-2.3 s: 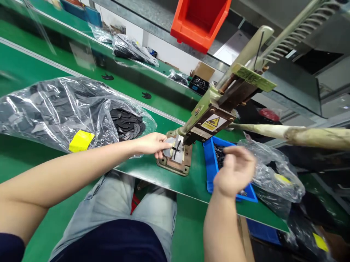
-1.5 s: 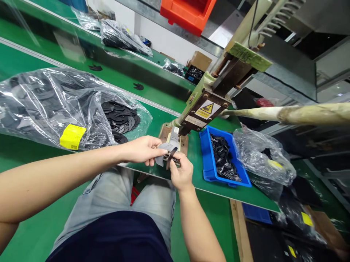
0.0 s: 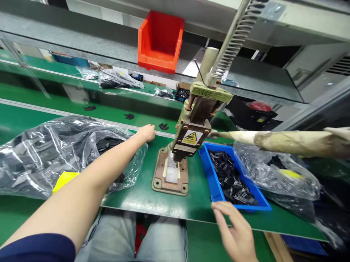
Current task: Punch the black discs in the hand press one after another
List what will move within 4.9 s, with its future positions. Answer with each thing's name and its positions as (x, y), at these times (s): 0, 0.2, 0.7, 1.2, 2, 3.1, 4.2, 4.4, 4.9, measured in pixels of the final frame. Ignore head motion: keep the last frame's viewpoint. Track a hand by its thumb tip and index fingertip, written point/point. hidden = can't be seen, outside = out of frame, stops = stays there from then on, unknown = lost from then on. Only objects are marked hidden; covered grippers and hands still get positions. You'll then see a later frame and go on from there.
small black clip: hidden hidden hidden hidden hidden (229, 179) (173, 213) (173, 203) (171, 162)
left hand: (156, 133)/(154, 129) (152, 148)/(151, 145) (147, 187)/(149, 182) (146, 191)/(148, 185) (147, 192)/(147, 184) (146, 192)/(147, 185) (167, 218)/(172, 214) (165, 204)/(169, 201) (164, 165)/(168, 164)
right hand: (217, 212)/(213, 205) (229, 187)/(229, 179) (222, 178)/(224, 179) (226, 180)/(227, 180) (209, 171)/(211, 165) (230, 181)/(227, 177) (177, 217)/(175, 211) (182, 210)/(181, 203) unknown

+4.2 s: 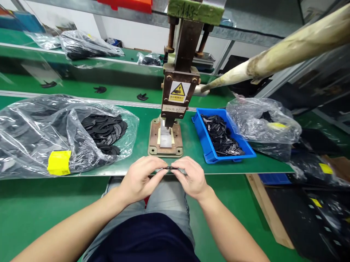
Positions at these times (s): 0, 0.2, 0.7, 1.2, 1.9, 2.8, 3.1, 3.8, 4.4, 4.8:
hand press lever: (257, 67) (257, 67) (274, 60) (237, 95) (210, 119) stops
small black clip: (170, 168) (169, 160) (166, 130) hidden hidden hidden hidden hidden hidden hidden
black curved disc: hidden hidden hidden hidden (112, 119) (157, 124) (161, 127) (164, 131) stops
left hand: (164, 172)/(169, 169) (162, 163)/(166, 160) (159, 133)/(163, 132) (161, 132)/(164, 133) (109, 128)/(113, 121) (162, 127)/(157, 125) (164, 128)/(160, 128) (166, 129)/(164, 129) stops
right hand: (174, 172)/(171, 166) (178, 166)/(176, 159) unknown

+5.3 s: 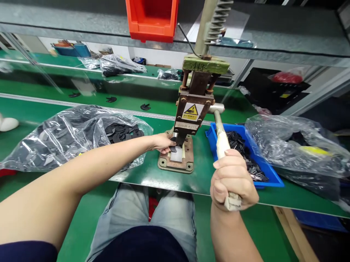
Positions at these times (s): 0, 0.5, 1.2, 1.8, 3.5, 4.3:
hand press lever: (223, 142) (223, 140) (224, 140) (223, 142) (273, 108) (288, 96)
black curved disc: (174, 146) (172, 145) (172, 145) (172, 145) (170, 143) (147, 178)
black curved disc: hidden hidden (144, 134) (159, 141) (169, 143) (155, 169)
left hand: (177, 144)/(174, 144) (141, 130)/(144, 129) (142, 133)/(144, 134) (162, 140)/(157, 142) (174, 141)/(166, 143) (162, 169)/(151, 170)
right hand: (217, 180)/(218, 185) (216, 181)/(217, 185) (216, 179)/(219, 185) (216, 179)/(220, 185) (277, 118)/(306, 91) (160, 173)/(161, 172)

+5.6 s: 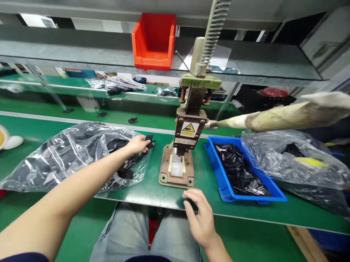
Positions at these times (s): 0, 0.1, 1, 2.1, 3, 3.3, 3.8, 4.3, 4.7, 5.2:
hand press lever: (273, 119) (273, 119) (273, 119) (273, 119) (222, 151) (218, 155) stops
black curved disc: (149, 141) (154, 128) stops
small black clip: hidden hidden (235, 174) (169, 199) (174, 158) hidden hidden hidden hidden hidden
black curved disc: hidden hidden hidden hidden hidden hidden (149, 146) (161, 151) (170, 155) (173, 161)
left hand: (151, 140)/(148, 143) (155, 128)/(153, 131) (157, 178)/(158, 176) (163, 206)/(167, 202) (171, 160)/(175, 161) (161, 153)/(163, 152) (150, 153)/(147, 144) (160, 156)/(156, 154) (173, 155)/(167, 153) (177, 160)/(172, 158)
right hand: (189, 203)/(185, 195) (194, 206)/(190, 198) (233, 173)/(233, 173) (171, 204)/(169, 186) (227, 186)/(230, 182) (211, 189)/(216, 193) (212, 187)/(218, 194) (213, 188)/(217, 194) stops

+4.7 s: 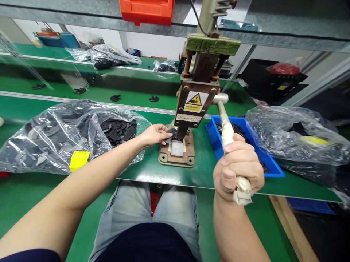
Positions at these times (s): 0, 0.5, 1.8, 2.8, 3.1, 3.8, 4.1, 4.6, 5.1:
hand press lever: (227, 132) (228, 132) (227, 130) (228, 134) (227, 132) (226, 133) (226, 133) (227, 133) (254, 109)
black curved disc: (172, 134) (174, 141) (176, 139) (176, 139) (176, 139) (176, 139) (176, 139) (176, 139) (173, 138)
black curved disc: hidden hidden (133, 131) (153, 146) (152, 142) (168, 133) (170, 136) (170, 136) (166, 137)
left hand: (175, 135)/(168, 133) (178, 140)/(174, 138) (135, 140)/(131, 132) (153, 145)/(154, 142) (151, 143)/(151, 138) (172, 138)/(167, 136) (174, 136)/(167, 137) (174, 137)/(166, 136) (172, 135)/(163, 137)

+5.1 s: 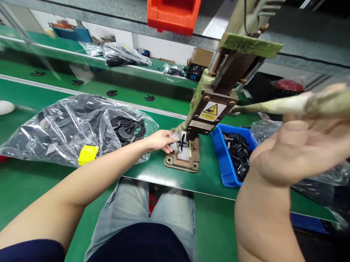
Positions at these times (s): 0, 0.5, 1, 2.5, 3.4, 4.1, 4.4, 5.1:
hand press lever: (268, 127) (305, 103) stops
black curved disc: (182, 143) (180, 164) (174, 166) (180, 155) (179, 143) (179, 145) (172, 132) (174, 124)
black curved disc: (175, 141) (170, 160) (166, 166) hidden hidden hidden hidden hidden
left hand: (182, 140)/(172, 141) (179, 162)/(167, 163) (174, 160)/(166, 157) (185, 155)/(176, 153) (184, 141)/(175, 142) (183, 142)/(174, 144) (177, 130)/(169, 132) (172, 128)/(171, 128)

